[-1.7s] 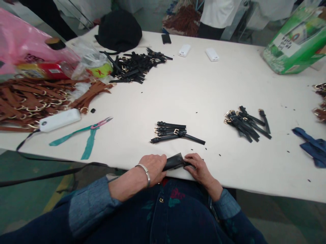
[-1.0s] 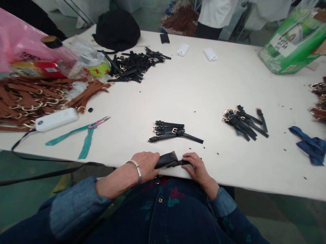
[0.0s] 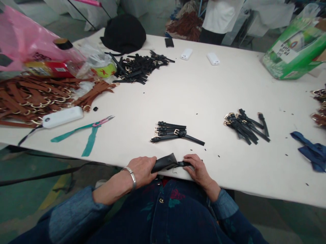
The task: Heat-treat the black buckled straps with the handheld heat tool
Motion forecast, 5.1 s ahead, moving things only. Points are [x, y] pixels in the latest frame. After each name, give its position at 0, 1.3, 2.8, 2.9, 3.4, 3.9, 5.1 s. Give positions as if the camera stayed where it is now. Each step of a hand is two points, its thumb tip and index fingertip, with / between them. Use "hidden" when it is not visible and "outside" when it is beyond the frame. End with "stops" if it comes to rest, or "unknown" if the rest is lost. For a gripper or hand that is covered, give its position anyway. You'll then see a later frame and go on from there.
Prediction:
black handheld heat tool: [165, 163] [161, 174] [160, 160] [165, 160] [164, 159] [161, 159] [170, 161]
left hand: [159, 171]/[154, 167] [153, 185]/[151, 178] [151, 170]/[151, 163] [153, 169]/[154, 162] [153, 168]/[154, 162] [152, 168]/[152, 161] [158, 171]/[159, 163]
right hand: [186, 168]/[184, 161] [181, 163]/[179, 160] [183, 162]/[178, 155] [183, 162]/[178, 155] [184, 161]/[181, 155] stops

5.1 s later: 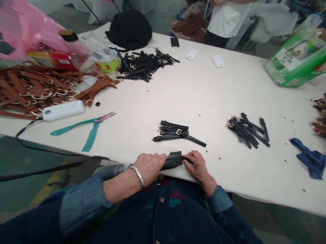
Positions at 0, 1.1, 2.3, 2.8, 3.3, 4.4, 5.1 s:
black handheld heat tool: [172, 161] [160, 150] hidden [159, 156] [153, 153] [154, 158] [157, 159]
black strap with gold buckle: [187, 160] [186, 159] hidden [181, 157] [215, 143] hidden hidden
black strap with gold buckle: [192, 138] [192, 138] [192, 138] [192, 138] [192, 138] [178, 159] [186, 161]
left hand: [160, 170]/[161, 163] [154, 160]/[149, 155] unknown

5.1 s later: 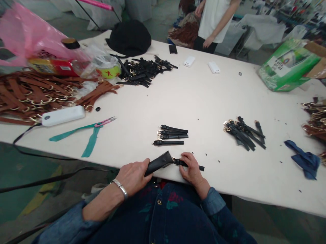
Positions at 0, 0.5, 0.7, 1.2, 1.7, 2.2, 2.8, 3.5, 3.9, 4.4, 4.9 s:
black handheld heat tool: [159, 163] [162, 165] [161, 166] [166, 167] [168, 169] [166, 166] [168, 164] [172, 163] [169, 164] [164, 162] [163, 158]
left hand: [154, 173]/[149, 169] [155, 175]/[152, 170] [155, 176]/[152, 170] [156, 179]/[155, 171] [159, 179]/[158, 172] [159, 176]/[158, 168] [159, 173]/[158, 166] [162, 171]/[162, 164] [161, 172]/[160, 165] [157, 171]/[155, 164] [156, 167]/[153, 162]
right hand: [183, 167]/[180, 161] [186, 168]/[183, 162] [184, 168]/[181, 161] [182, 166]/[181, 168] [181, 161]/[180, 162] [183, 160]/[181, 162] [186, 164]/[185, 160] [186, 165]/[184, 161] [185, 165]/[184, 162] [185, 165]/[185, 160] [186, 166]/[185, 165]

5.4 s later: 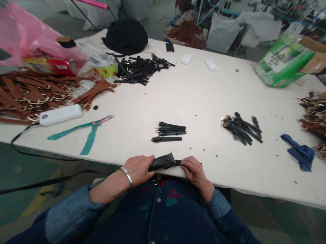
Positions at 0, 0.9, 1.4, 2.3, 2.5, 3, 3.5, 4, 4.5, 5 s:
black handheld heat tool: [162, 162] [171, 162] [165, 161] [175, 162] [174, 160] [173, 163] [164, 165] [162, 157] [159, 161] [158, 169]
left hand: [155, 170]/[152, 165] [164, 171]/[162, 164] [159, 169]/[154, 164] [168, 171]/[164, 163] [167, 168]/[163, 161] [169, 172]/[163, 165] [159, 173]/[153, 167] [157, 167]/[151, 163] [154, 171]/[147, 166] [151, 178]/[146, 173]
right hand: [183, 167]/[180, 166] [184, 167]/[183, 160] [183, 167]/[184, 160] [183, 167]/[184, 160] [183, 167]/[184, 160] [184, 167]/[183, 160] [184, 167]/[183, 161] [181, 168]/[180, 161] [181, 164]/[179, 162] [182, 167]/[180, 165]

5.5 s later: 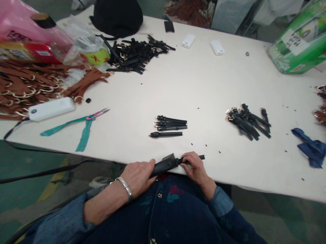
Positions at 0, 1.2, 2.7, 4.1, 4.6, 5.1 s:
black handheld heat tool: [163, 165] [171, 158] [170, 159] [161, 164] [156, 162] [135, 158]
black strap with gold buckle: [187, 160] [190, 161] [191, 162] [185, 161] [197, 150] hidden
black strap with gold buckle: [166, 134] [166, 134] [166, 134] [166, 134] [166, 134] [169, 142]
left hand: [157, 175]/[153, 170] [166, 167]/[159, 160] [161, 163]/[160, 160] [155, 172]/[151, 166] [150, 171]/[145, 166] [127, 170]/[123, 167]
right hand: [183, 165]/[182, 162] [187, 165]/[187, 160] [188, 164]/[188, 164] [179, 165]/[178, 158] [196, 154]/[194, 148] unknown

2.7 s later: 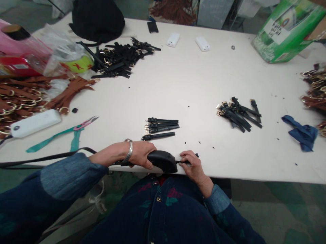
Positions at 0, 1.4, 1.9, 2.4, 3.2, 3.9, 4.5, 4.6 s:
black handheld heat tool: [162, 161] [153, 166] [148, 165] [126, 164] [137, 170] [140, 165] [144, 164] [148, 160]
black strap with gold buckle: [185, 161] [179, 160] [190, 148] hidden hidden hidden hidden hidden
black strap with gold buckle: [159, 136] [159, 136] [159, 136] [163, 143] [168, 155] [169, 154] [172, 157] [173, 157]
left hand: [152, 167]/[152, 163] [148, 176]/[144, 170] [142, 176]/[138, 171] [119, 177]/[115, 175] [130, 182]/[127, 176] [136, 175]/[131, 171] [138, 175]/[133, 170] [142, 172]/[138, 167]
right hand: [183, 164]/[182, 164] [173, 165]/[171, 158] [189, 152]/[186, 147] unknown

